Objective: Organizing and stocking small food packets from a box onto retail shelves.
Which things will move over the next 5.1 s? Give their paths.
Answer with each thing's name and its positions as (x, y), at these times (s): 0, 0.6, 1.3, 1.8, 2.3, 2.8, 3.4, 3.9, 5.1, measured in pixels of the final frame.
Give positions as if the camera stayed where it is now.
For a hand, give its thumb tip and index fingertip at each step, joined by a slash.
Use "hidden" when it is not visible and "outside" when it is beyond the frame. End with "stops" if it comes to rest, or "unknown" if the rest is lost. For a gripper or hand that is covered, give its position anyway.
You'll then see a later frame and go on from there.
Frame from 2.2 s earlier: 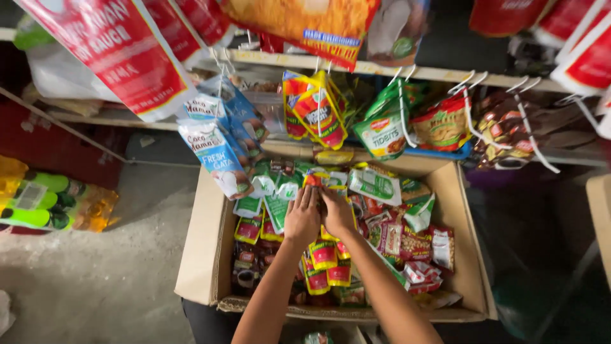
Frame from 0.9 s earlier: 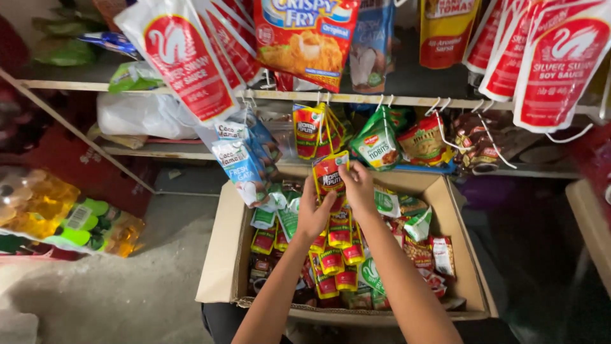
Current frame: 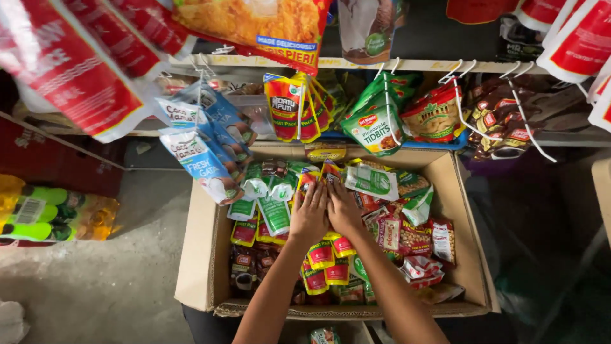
red and yellow Datu Puti sachet: (284, 107) (284, 107) (294, 114) (303, 177) (319, 186) (305, 169) (309, 177) (307, 178) hidden
red and yellow Datu Puti sachet: hidden hidden hidden (297, 113) (297, 113) (297, 113) (297, 113) (297, 113) (290, 154)
left hand: (326, 212)/(324, 186) (315, 194)/(315, 183) (288, 115)/(283, 111) (305, 186)/(305, 165) (315, 203)/(318, 201) (312, 197)/(304, 166) (315, 202)/(307, 176) (309, 193)/(305, 180) (285, 154)/(284, 150)
right hand: (329, 199)/(330, 181) (316, 188)/(318, 179) (307, 112)/(308, 107) (322, 145)/(320, 146) (336, 164)/(335, 164) (319, 187)/(331, 157) (314, 197)/(313, 176) (314, 190)/(315, 169) (306, 140)/(305, 132)

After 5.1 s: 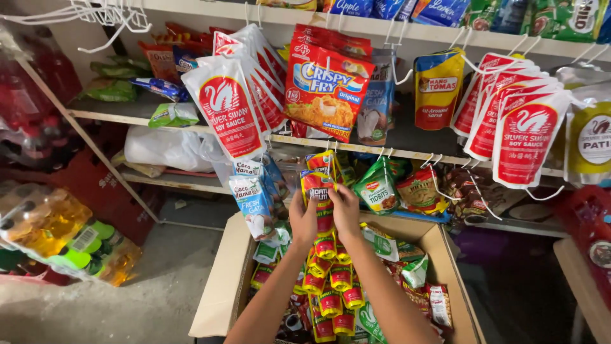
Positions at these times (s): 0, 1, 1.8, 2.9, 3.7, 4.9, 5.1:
red and yellow Datu Puti sachet: (318, 198) (346, 224) hidden hidden hidden hidden hidden
red and yellow Datu Puti sachet: (322, 163) (322, 163) (322, 163) (319, 185) (330, 217) (337, 220) (337, 222)
left hand: (315, 197)/(314, 194) (344, 241)/(341, 218) (342, 243)/(337, 231) (311, 183)/(307, 186) (318, 211)/(321, 213) (331, 243)/(330, 226) (328, 225)/(330, 214)
right hand: (330, 190)/(329, 185) (348, 236)/(352, 217) (344, 238)/(343, 223) (329, 175)/(331, 179) (343, 215)/(341, 215) (334, 240)/(338, 234) (333, 231)/(337, 214)

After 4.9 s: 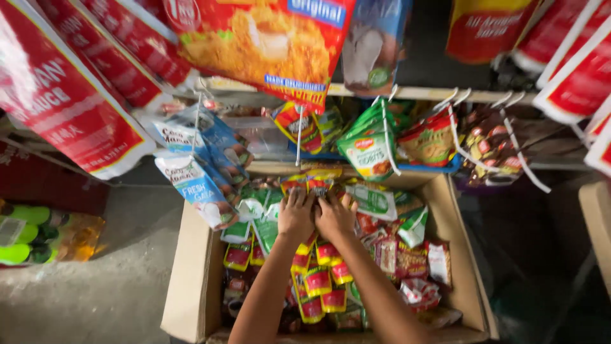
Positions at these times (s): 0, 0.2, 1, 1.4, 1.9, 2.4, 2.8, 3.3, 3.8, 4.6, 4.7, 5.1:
red and yellow Datu Puti sachet: (318, 190) (317, 194) (312, 212) stops
red and yellow Datu Puti sachet: (298, 124) (298, 124) (297, 127) (281, 143) (300, 200) (313, 246) (313, 263) (313, 256) stops
red and yellow Datu Puti sachet: hidden hidden hidden hidden (288, 133) (288, 133) (288, 133) (288, 133) (288, 133) (292, 144) (289, 144) (294, 145)
left hand: (314, 211)/(311, 190) (309, 190)/(310, 176) (304, 135)/(300, 133) (276, 141)/(281, 138) (278, 167)/(285, 168) (303, 208)/(299, 202) (311, 270)/(311, 241) (314, 270)/(311, 242) (296, 162)/(294, 154) (281, 128)/(281, 128) (283, 130)/(282, 131) (282, 135)/(281, 133)
right hand: (317, 208)/(321, 199) (314, 198)/(318, 178) (305, 148)/(303, 129) (306, 143)/(313, 123) (316, 157)/(311, 158) (321, 225)/(327, 211) (326, 252)/(332, 228) (320, 259)/(317, 236) (315, 157)/(318, 147) (304, 103)/(309, 115) (301, 96)/(304, 106) (292, 109)/(302, 115)

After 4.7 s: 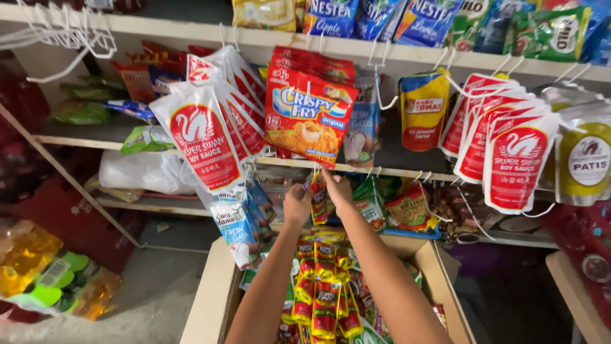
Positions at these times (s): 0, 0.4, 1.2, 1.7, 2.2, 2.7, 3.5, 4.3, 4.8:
red and yellow Datu Puti sachet: (319, 196) (321, 198) (317, 250) (326, 341) (326, 343) outside outside stops
green pineapple Tidbits pouch: (369, 212) (369, 212) (369, 212) (369, 212) (369, 212) (369, 212) (375, 207) (405, 274) outside
left hand: (310, 189)/(309, 191) (309, 194)/(307, 192) (304, 213)/(305, 217) (315, 311)/(308, 304) outside/(318, 325) outside/(319, 318) (371, 218)/(350, 205) (379, 278)/(362, 244) outside/(364, 325)
right hand: (326, 166)/(326, 173) (317, 175)/(324, 181) (341, 207)/(338, 211) (333, 330)/(342, 309) outside/(323, 332) outside/(325, 326) (380, 214)/(390, 195) (404, 258)/(404, 252) outside/(381, 328)

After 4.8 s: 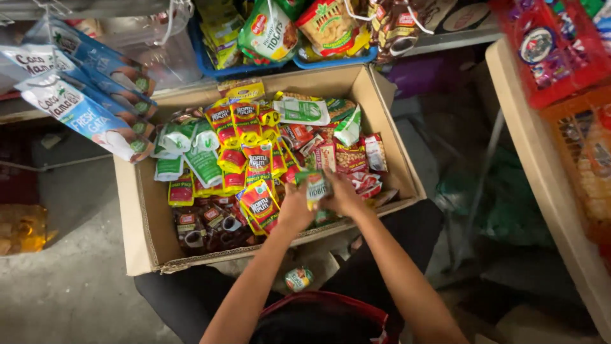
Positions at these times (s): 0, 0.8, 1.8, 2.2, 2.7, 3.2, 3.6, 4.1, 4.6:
green pineapple Tidbits pouch: (314, 191) (303, 199) stops
green pineapple Tidbits pouch: (269, 32) (269, 32) (267, 41) (265, 68) (308, 131) (307, 173) (309, 175) (302, 168) (308, 170)
left hand: (318, 205)/(303, 170) (310, 168)/(302, 160) (257, 46)/(258, 45) (241, 65)/(246, 66) (288, 122)/(289, 120) (306, 192)/(296, 163) (290, 198)/(289, 176) (297, 189)/(295, 174) (269, 80)/(250, 49)
right hand: (315, 207)/(321, 167) (316, 164)/(321, 155) (280, 41)/(282, 19) (277, 49)/(278, 49) (312, 137)/(313, 125) (312, 178)/(315, 162) (315, 177)/(313, 167) (301, 175)/(298, 161) (287, 76)/(291, 62)

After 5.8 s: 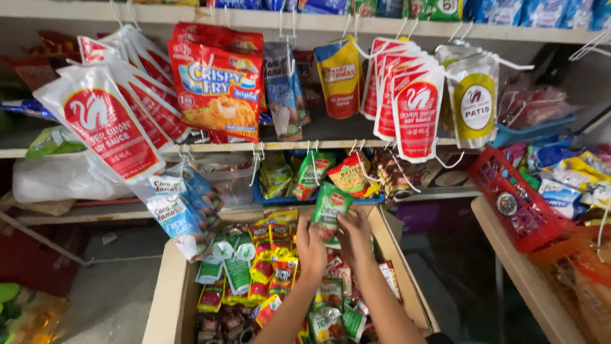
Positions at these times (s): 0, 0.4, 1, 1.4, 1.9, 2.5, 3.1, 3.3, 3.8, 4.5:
green Original tomato sauce pouch: (330, 210) (331, 242) (327, 272) (328, 270) (328, 270) (328, 270) (328, 270) (328, 270) (328, 270) hidden
green Original tomato sauce pouch: (311, 173) (311, 173) (311, 173) (311, 173) (310, 160) (308, 159) (326, 196) (340, 207) (341, 244) (323, 258)
left hand: (314, 223)/(318, 220) (317, 255)/(317, 252) (323, 296)/(322, 277) (324, 291)/(322, 276) (306, 179)/(289, 163) (306, 167)/(305, 164) (315, 191)/(317, 190) (323, 202)/(327, 204) (335, 254)/(327, 234) (319, 288)/(314, 266)
right hand: (340, 215)/(349, 206) (331, 258)/(343, 233) (326, 284)/(329, 272) (324, 274)/(325, 268) (315, 181)/(319, 173) (313, 165)/(313, 158) (335, 180)/(339, 175) (349, 203)/(346, 198) (342, 264)/(356, 242) (319, 275)/(318, 257)

